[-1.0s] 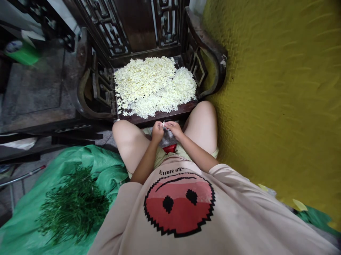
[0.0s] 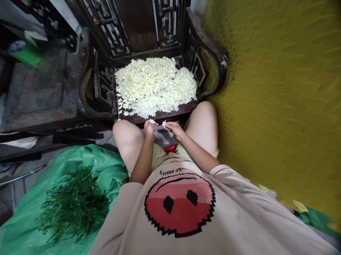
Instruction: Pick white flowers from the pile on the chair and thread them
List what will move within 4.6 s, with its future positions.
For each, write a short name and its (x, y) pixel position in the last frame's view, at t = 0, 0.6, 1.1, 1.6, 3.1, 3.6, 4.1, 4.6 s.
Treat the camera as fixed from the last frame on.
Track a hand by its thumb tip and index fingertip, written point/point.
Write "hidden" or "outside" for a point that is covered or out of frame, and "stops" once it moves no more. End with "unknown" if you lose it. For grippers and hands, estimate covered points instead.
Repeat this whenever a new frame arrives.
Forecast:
small white flower: (152, 122) (162, 122) (159, 125) (156, 127) (158, 122) (162, 123) hidden hidden
left hand: (152, 122)/(152, 123) (163, 121)/(163, 122) (159, 125)/(159, 124) (163, 124)/(162, 125) (156, 122)/(156, 124) (159, 123)/(160, 125) (163, 121)/(161, 126) (163, 120)/(162, 125)

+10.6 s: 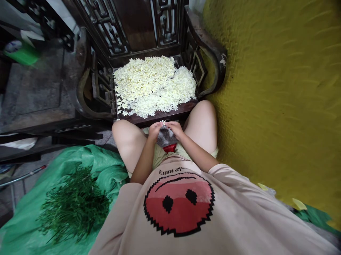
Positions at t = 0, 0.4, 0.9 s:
left hand: (164, 122)/(163, 123) (163, 122)/(162, 125) (153, 120)/(151, 122)

